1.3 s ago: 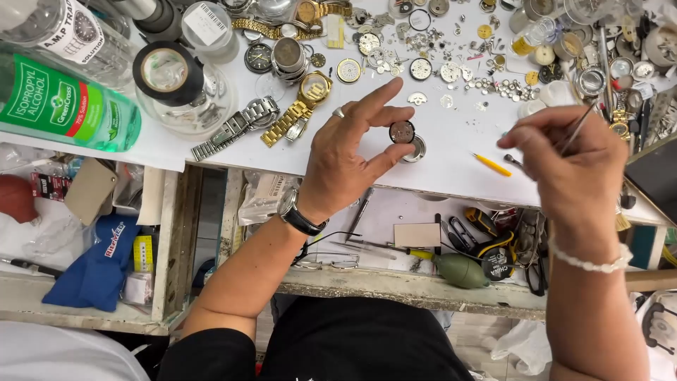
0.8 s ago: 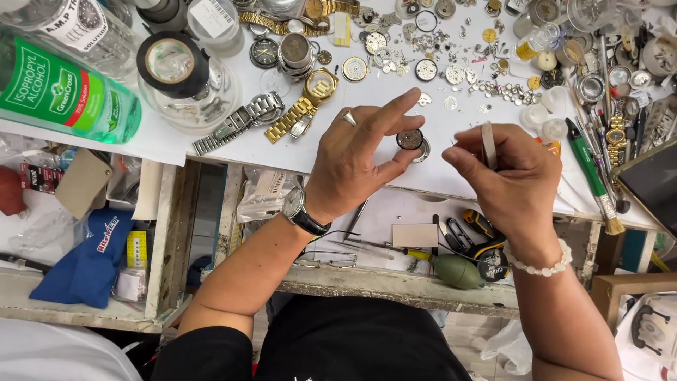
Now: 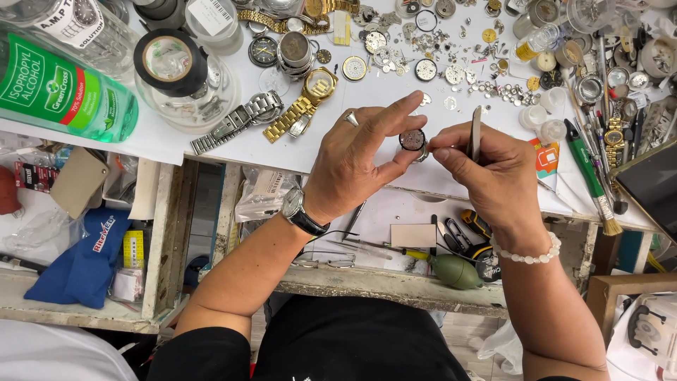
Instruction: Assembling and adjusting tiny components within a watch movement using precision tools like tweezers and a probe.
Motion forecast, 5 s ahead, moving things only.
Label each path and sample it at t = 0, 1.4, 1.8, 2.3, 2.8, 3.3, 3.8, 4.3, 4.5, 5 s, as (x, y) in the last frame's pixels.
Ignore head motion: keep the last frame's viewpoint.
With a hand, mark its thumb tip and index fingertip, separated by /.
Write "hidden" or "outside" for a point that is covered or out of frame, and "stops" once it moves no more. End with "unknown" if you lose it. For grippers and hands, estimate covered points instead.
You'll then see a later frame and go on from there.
round watch movement with black rim: (413, 140) (411, 145) (411, 145) (412, 148) (410, 145) (402, 120) (406, 132) stops
long steel tweezers: (475, 134) (464, 143) (453, 158) (453, 161) (455, 161) (585, 173) (536, 197) (508, 209) (506, 210) (499, 213)
left hand: (417, 146)/(412, 102) (418, 157)/(411, 102) (422, 160)/(415, 105) (419, 161)/(415, 110) (417, 154)/(414, 111) (400, 133)/(412, 102) (391, 135)/(411, 111) (389, 137)/(404, 117) (388, 136)/(406, 113) (391, 140)/(402, 122)
right hand: (436, 149)/(434, 145) (432, 150)/(438, 148) (434, 149)/(433, 148) (438, 152)/(433, 152) (428, 149)/(432, 146) (618, 167)/(516, 158) (485, 175)/(501, 150) (462, 185)/(469, 166) (460, 186)/(467, 167) (453, 186)/(463, 172)

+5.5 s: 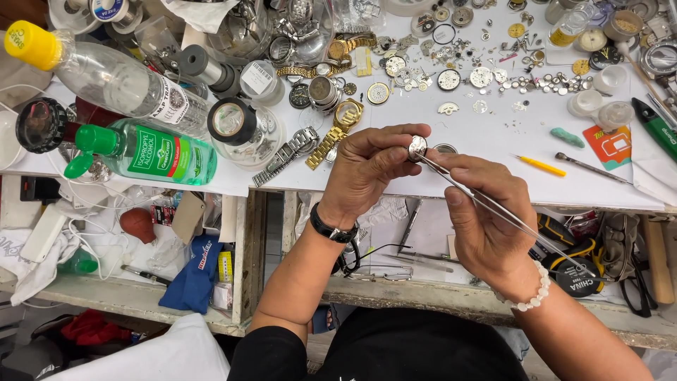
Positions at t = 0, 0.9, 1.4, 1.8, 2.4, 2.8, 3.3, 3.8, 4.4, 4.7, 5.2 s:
round watch movement with black rim: (417, 147) (415, 144) (414, 141) (416, 142) (416, 145) (416, 145) (416, 147) (417, 148) (456, 169) (463, 165) (436, 173)
long steel tweezers: (505, 215) (523, 206) (514, 210) (488, 216) (487, 216) (487, 218) (487, 219) (488, 223) (532, 197) (520, 201) (543, 216)
tiny winding stem with crown: hidden hidden hidden hidden hidden hidden hidden hidden (469, 176) (486, 170) (513, 159)
left hand: (401, 157)/(408, 141) (400, 151)/(408, 138) (400, 151)/(407, 137) (401, 155)/(409, 134) (400, 157)/(407, 138) (401, 157)/(406, 140) (402, 158)/(407, 143) (401, 158)/(408, 145) (455, 172)/(467, 146) (467, 170)/(473, 139) (427, 179)/(434, 133)
right hand: (455, 192)/(461, 176) (473, 186)/(482, 173) (465, 187)/(472, 173) (441, 188)/(440, 178) (440, 189)/(439, 178) (438, 189)/(437, 177) (438, 189)/(435, 177) (438, 190)/(435, 178) (480, 178)/(493, 160) (510, 170)/(506, 177) (604, 131)/(591, 122)

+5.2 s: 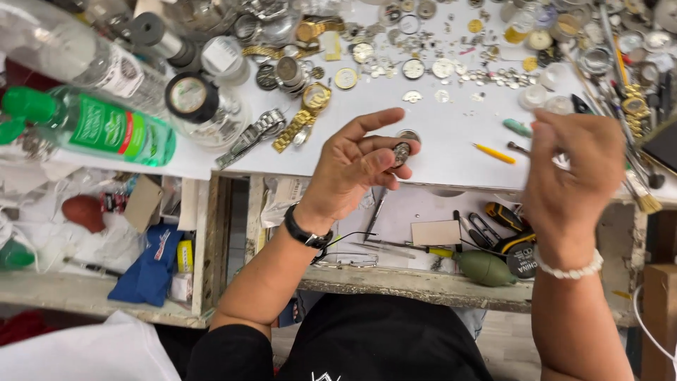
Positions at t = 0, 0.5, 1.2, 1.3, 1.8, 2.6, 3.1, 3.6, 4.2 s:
round watch movement with black rim: (400, 155) (394, 164) (396, 175) (395, 176) (395, 178) (396, 182) (405, 190) (411, 138) (413, 138)
long steel tweezers: (495, 194) (519, 210) (503, 214) (503, 213) (505, 219) (512, 207) (521, 207) (562, 204) (556, 199)
tiny winding stem with crown: (471, 141) (492, 132) stops
left hand: (390, 158)/(399, 116) (383, 159)/(403, 123) (388, 172)/(406, 133) (388, 171)/(406, 133) (389, 173)/(407, 137) (390, 177)/(406, 140) (396, 193)/(408, 152) (409, 155)/(440, 96) (410, 159)/(442, 95)
right hand: (548, 119)/(537, 110) (451, 185)/(458, 169) (431, 190)/(435, 177) (432, 191)/(435, 177) (432, 192)/(432, 183) (436, 192)/(434, 179) (444, 195)/(440, 188) (505, 176)/(506, 171) (498, 172)/(502, 167)

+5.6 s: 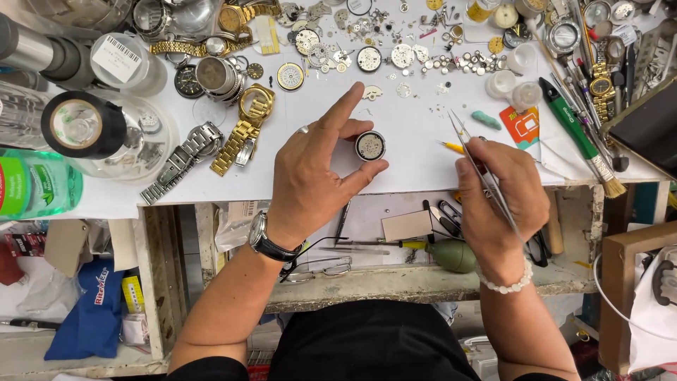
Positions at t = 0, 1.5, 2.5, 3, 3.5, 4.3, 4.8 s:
long steel tweezers: (488, 180) (460, 171) (463, 174) (454, 173) (456, 172) (454, 194) (440, 203)
left hand: (385, 164)/(354, 95) (384, 161)/(357, 95) (384, 163)/(357, 95) (386, 166)/(358, 96) (385, 166)/(357, 96) (414, 168)/(346, 109) (387, 166)/(347, 90)
right hand: (465, 158)/(478, 146) (441, 151)/(454, 140) (445, 152)/(452, 146) (434, 159)/(445, 148) (433, 158)/(444, 149) (431, 179)/(445, 169) (418, 191)/(425, 180)

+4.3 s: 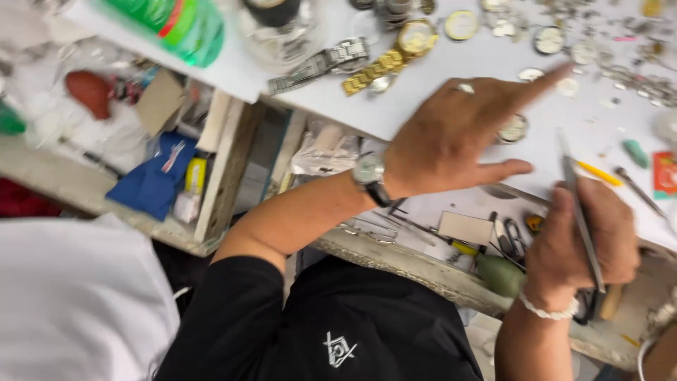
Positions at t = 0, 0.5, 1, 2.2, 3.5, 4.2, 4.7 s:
round watch movement with black rim: (512, 128) (520, 131) (521, 133) (530, 126) (522, 127) stops
long steel tweezers: (581, 214) (564, 216) (558, 217) (621, 208) (562, 215) (547, 214) (547, 214)
left hand: (539, 173)/(548, 78) (514, 159)/(552, 61) (514, 155)/(552, 69) (522, 152)/(565, 60) (514, 153)/(553, 68) (521, 148)/(556, 74) (522, 146)/(558, 74)
right hand: (565, 189)/(581, 186) (544, 196)/(559, 187) (537, 196)/(553, 187) (610, 187)/(635, 178) (543, 204)/(557, 198) (533, 195)/(545, 189) (532, 195)/(546, 190)

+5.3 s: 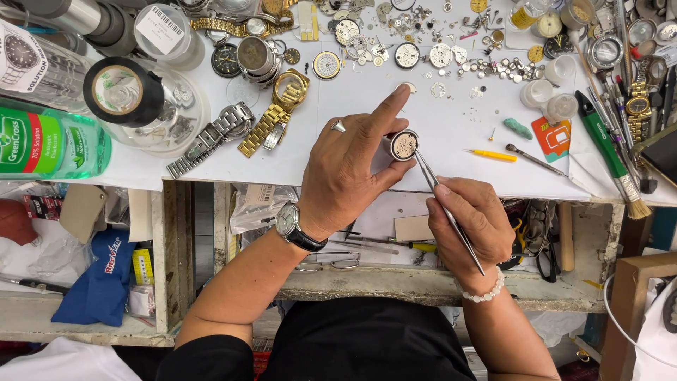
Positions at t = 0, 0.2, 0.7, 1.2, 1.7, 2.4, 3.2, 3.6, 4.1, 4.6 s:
long steel tweezers: (450, 213) (450, 213) (451, 212) (450, 213) (450, 213) (450, 213) (524, 146) (499, 208) (475, 173) (603, 109)
tiny winding stem with crown: (492, 134) (492, 134) (492, 134) (492, 134) (492, 134) (492, 134) hidden hidden (432, 163) hidden
left hand: (412, 156)/(400, 97) (414, 156)/(399, 98) (413, 156)/(400, 98) (413, 156)/(400, 98) (414, 156)/(401, 100) (416, 156)/(402, 98) (406, 165)/(396, 87) (403, 170)/(401, 93) (400, 163)/(401, 92) (401, 162)/(406, 91)
right hand: (434, 197)/(441, 191) (435, 198)/(441, 192) (435, 197)/(441, 191) (435, 197)/(440, 193) (435, 196)/(441, 192) (435, 197)/(441, 193) (487, 130)/(509, 143) (459, 174)/(464, 170) (442, 167)/(446, 162) (567, 89)/(575, 97)

